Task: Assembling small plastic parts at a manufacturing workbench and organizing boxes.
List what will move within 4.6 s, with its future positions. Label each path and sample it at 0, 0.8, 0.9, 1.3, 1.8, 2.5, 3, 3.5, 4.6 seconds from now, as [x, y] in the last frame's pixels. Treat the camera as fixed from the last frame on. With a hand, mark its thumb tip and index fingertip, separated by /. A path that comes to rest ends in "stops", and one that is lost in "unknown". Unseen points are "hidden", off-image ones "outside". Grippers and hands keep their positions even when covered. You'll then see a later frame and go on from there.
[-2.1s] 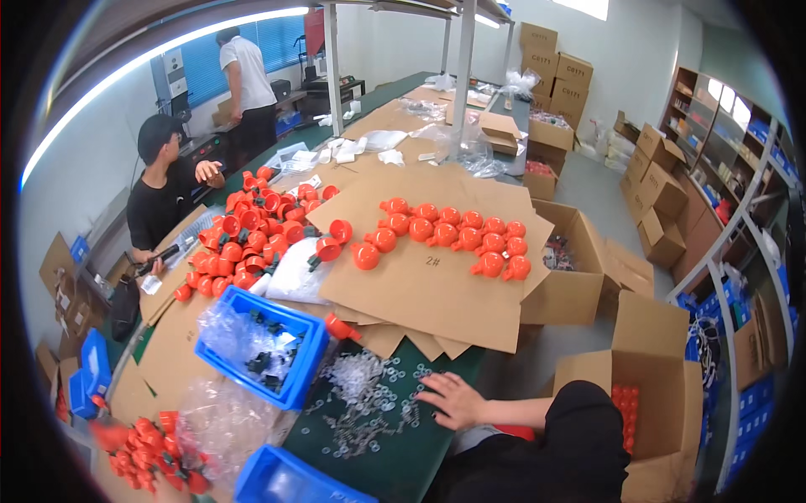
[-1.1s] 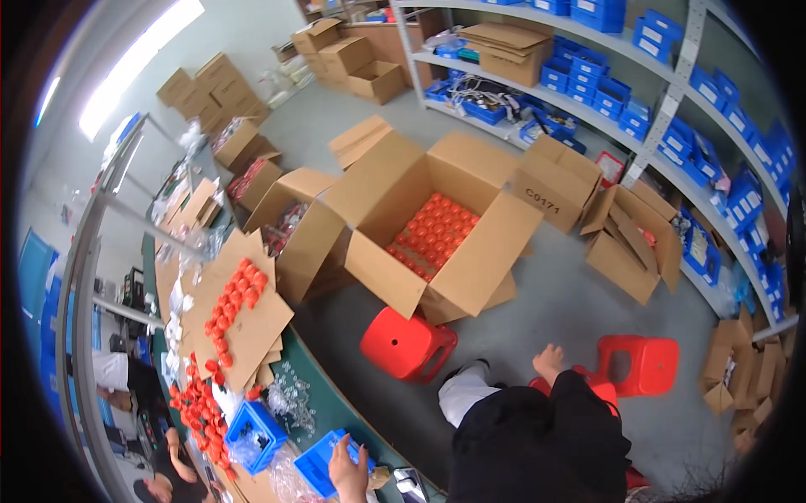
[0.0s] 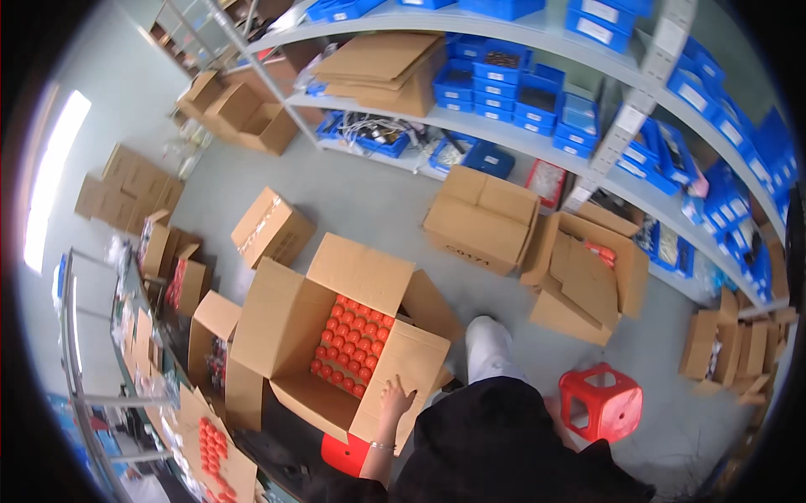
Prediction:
open cardboard box of red plastic parts: [343, 340] [331, 344] [334, 361] [336, 361] [319, 336] [251, 251] [219, 211] [236, 222] [227, 272]
empty cardboard box: [431, 314] [431, 314] [431, 314] [431, 314] [431, 314] [431, 314] [431, 314] [298, 323] [371, 347]
left hand: [409, 391]/[389, 379] [425, 369]/[429, 378] [405, 371]/[415, 378] [398, 365]/[412, 376] [404, 349]/[404, 358] [299, 284]/[305, 284] [256, 233]/[258, 246] [300, 265]/[304, 272] [376, 275]/[379, 268]
right hand: [536, 398]/[536, 396] [426, 219]/[427, 219] [392, 259]/[393, 258] [354, 304]/[358, 280] [353, 277]/[355, 279] [292, 199]/[296, 203] [260, 164]/[263, 169] [268, 187]/[269, 187] [312, 349]/[307, 350]

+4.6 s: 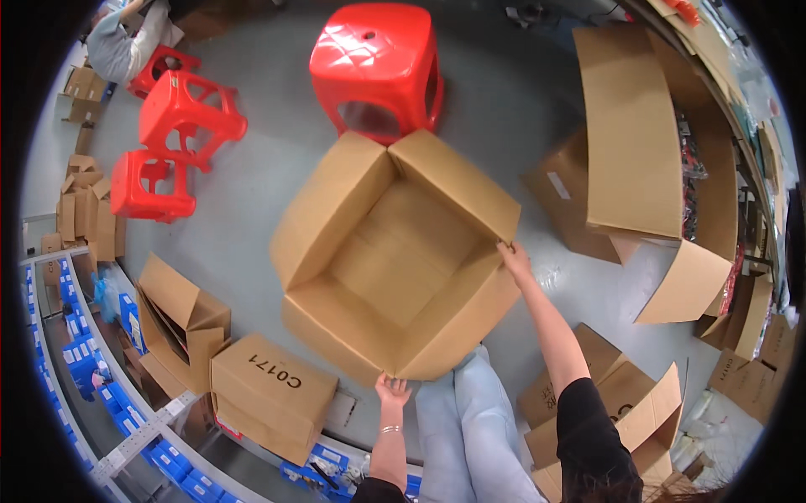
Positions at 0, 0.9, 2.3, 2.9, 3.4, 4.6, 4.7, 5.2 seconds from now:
empty cardboard box: [397, 258] [392, 268] [424, 294] [400, 291] [260, 381] [229, 454] [229, 454] hidden
left hand: [386, 372]/[392, 373] [370, 353]/[361, 365] [324, 320]/[315, 319] [365, 361]/[361, 359] [297, 474]/[301, 462] [347, 447]/[354, 442] [330, 434]/[339, 431] [260, 328]/[267, 329]
right hand: [504, 246]/[517, 241] [502, 291]/[483, 271] [492, 275]/[506, 254] [482, 250]/[493, 250] [212, 312]/[243, 297] [564, 379]/[560, 384] [569, 403]/[565, 404] [518, 350]/[509, 351]

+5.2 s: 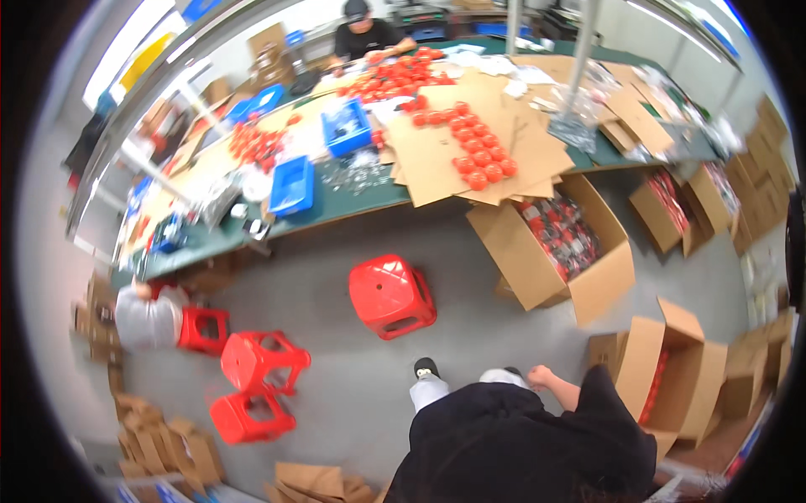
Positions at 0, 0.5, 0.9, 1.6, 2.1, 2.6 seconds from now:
open cardboard box of red plastic parts: [670, 375] [670, 375] [670, 375] [709, 380] [715, 363] [731, 356]
left hand: [404, 456]/[407, 455] [316, 312]/[317, 312] [468, 347]/[477, 346] [493, 426]/[491, 425] [534, 399]/[531, 396] [603, 378]/[595, 371]
right hand: [531, 378]/[528, 381] [504, 440]/[504, 441] [535, 459]/[533, 459] [602, 424]/[612, 426] [596, 427]/[601, 433] [601, 440]/[606, 439]

